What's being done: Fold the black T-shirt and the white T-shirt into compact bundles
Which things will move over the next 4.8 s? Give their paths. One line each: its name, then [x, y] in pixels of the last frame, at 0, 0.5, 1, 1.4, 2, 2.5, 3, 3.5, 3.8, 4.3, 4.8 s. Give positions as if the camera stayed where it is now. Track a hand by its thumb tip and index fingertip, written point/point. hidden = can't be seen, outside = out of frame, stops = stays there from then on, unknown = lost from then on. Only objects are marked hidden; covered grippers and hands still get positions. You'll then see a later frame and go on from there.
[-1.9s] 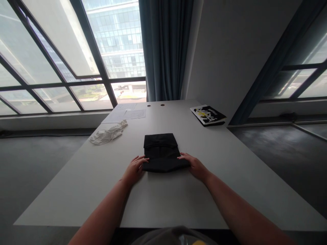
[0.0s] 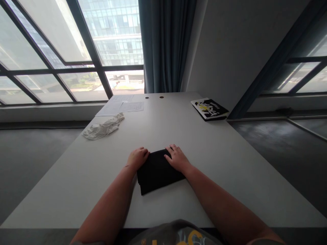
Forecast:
black T-shirt: [159, 170] [160, 170] [162, 169] [161, 179] [161, 179] [159, 174] stops
left hand: [149, 152]/[147, 156] [146, 147]/[146, 150] [152, 153]/[154, 154] [154, 156]/[153, 158] [158, 158]/[158, 156] [154, 154]/[152, 159] [144, 151]/[143, 155] [150, 159]/[150, 156] [144, 151]/[144, 153] [141, 149]/[140, 153] [150, 152]/[150, 149]
right hand: [165, 155]/[166, 148] [169, 150]/[166, 147] [170, 149]/[170, 146] [167, 153]/[166, 152] [168, 152]/[167, 145] [167, 158]/[162, 152] [167, 160]/[161, 148] [166, 159]/[161, 151] [167, 159]/[161, 151] [166, 159]/[161, 151] [166, 162]/[159, 153]

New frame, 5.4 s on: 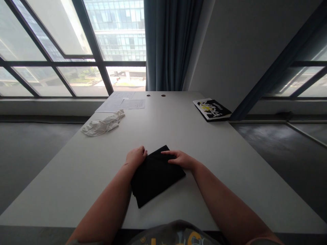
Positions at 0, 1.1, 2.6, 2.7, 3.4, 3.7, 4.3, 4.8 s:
black T-shirt: [157, 176] [172, 155] [212, 107] stops
left hand: [146, 151]/[145, 154] [146, 148]/[145, 152] [146, 148]/[145, 152] [146, 148]/[145, 152] [147, 148]/[146, 152] [142, 141]/[142, 143] [110, 128]/[100, 122] [119, 130]/[111, 128]
right hand: [168, 163]/[161, 153] [182, 144]/[170, 137] [216, 114]/[223, 109] [216, 114]/[223, 110] [206, 125]/[212, 118] [200, 133]/[202, 129] [186, 155]/[188, 146] [184, 154]/[187, 145]

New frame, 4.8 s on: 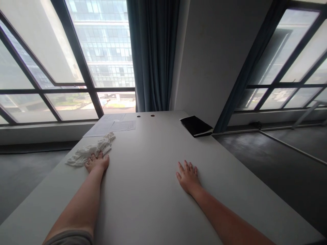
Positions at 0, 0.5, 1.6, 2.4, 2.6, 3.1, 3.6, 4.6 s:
white T-shirt: [92, 151] [160, 167] [160, 168] [160, 169] [161, 168] [157, 164] [152, 162] [158, 168]
left hand: [109, 155]/[101, 153] [162, 174]/[157, 165] [157, 165]/[157, 164] [167, 180]/[166, 167] [160, 171]/[162, 166] [158, 175]/[162, 167] [154, 169]/[154, 166] [149, 161]/[149, 164]
right hand: [178, 173]/[179, 163] [170, 165]/[172, 157] [178, 162]/[177, 153] [183, 164]/[177, 155] [188, 161]/[184, 152] [186, 163]/[179, 159] [180, 162]/[178, 162] [185, 155]/[184, 156]

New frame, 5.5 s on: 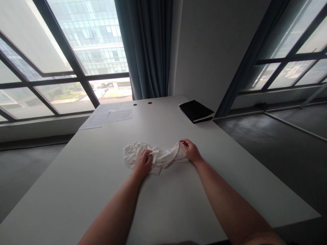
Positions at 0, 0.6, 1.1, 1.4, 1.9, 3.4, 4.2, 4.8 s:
white T-shirt: [155, 157] [155, 156] [149, 156] [151, 155] [160, 175] [157, 175] stops
left hand: [151, 155]/[153, 156] [142, 151]/[143, 154] [142, 160]/[141, 154] [144, 165]/[145, 156] [145, 165]/[149, 163] [146, 162]/[146, 168] [147, 164]/[148, 164] [132, 164]/[129, 164]
right hand: [181, 144]/[180, 142] [180, 145]/[179, 141] [174, 155]/[176, 154] [176, 148]/[176, 149] [185, 140]/[184, 141] [198, 142]/[195, 141] [177, 151]/[178, 143] [177, 151]/[178, 143]

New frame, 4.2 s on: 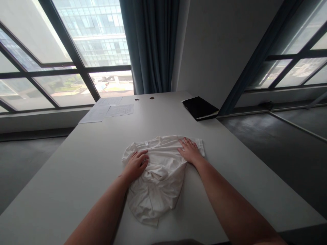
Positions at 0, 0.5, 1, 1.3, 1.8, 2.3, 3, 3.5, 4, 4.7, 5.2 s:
white T-shirt: [159, 174] [158, 174] [156, 173] [157, 173] [152, 172] [153, 171] [153, 168] [153, 169] [154, 169] [152, 158] [151, 150]
left hand: [147, 161]/[149, 161] [132, 161]/[129, 161] unknown
right hand: [179, 149]/[180, 141] [179, 149]/[180, 141] [179, 149]/[180, 141] [179, 149]/[180, 141] [170, 161]/[165, 151] [171, 160]/[167, 150] [175, 154]/[172, 145] [175, 153]/[173, 148] [173, 150]/[172, 143] [161, 135]/[163, 129] [160, 128]/[161, 123]

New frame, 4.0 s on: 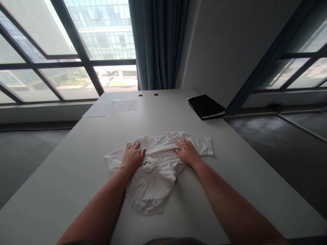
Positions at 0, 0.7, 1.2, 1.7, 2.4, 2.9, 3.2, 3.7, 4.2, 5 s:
white T-shirt: [156, 166] [154, 155] [154, 147] [154, 148] [154, 144] [153, 144] [152, 149] [153, 149] [156, 165] [155, 171]
left hand: [145, 150]/[142, 152] [145, 133]/[143, 127] [144, 126]/[142, 121] [144, 125]/[142, 120] [145, 148]/[147, 143] [142, 159]/[142, 158] [130, 158]/[131, 164] [143, 169]/[145, 162] [122, 190]/[119, 197] [123, 197]/[127, 191]
right hand: [176, 149]/[175, 141] [164, 133]/[167, 126] [164, 125]/[164, 121] [171, 128]/[171, 123] [176, 131]/[174, 127] [166, 158]/[163, 154] [173, 161]/[174, 162] [169, 173]/[166, 173] [196, 173]/[193, 175] [193, 174]/[188, 171]

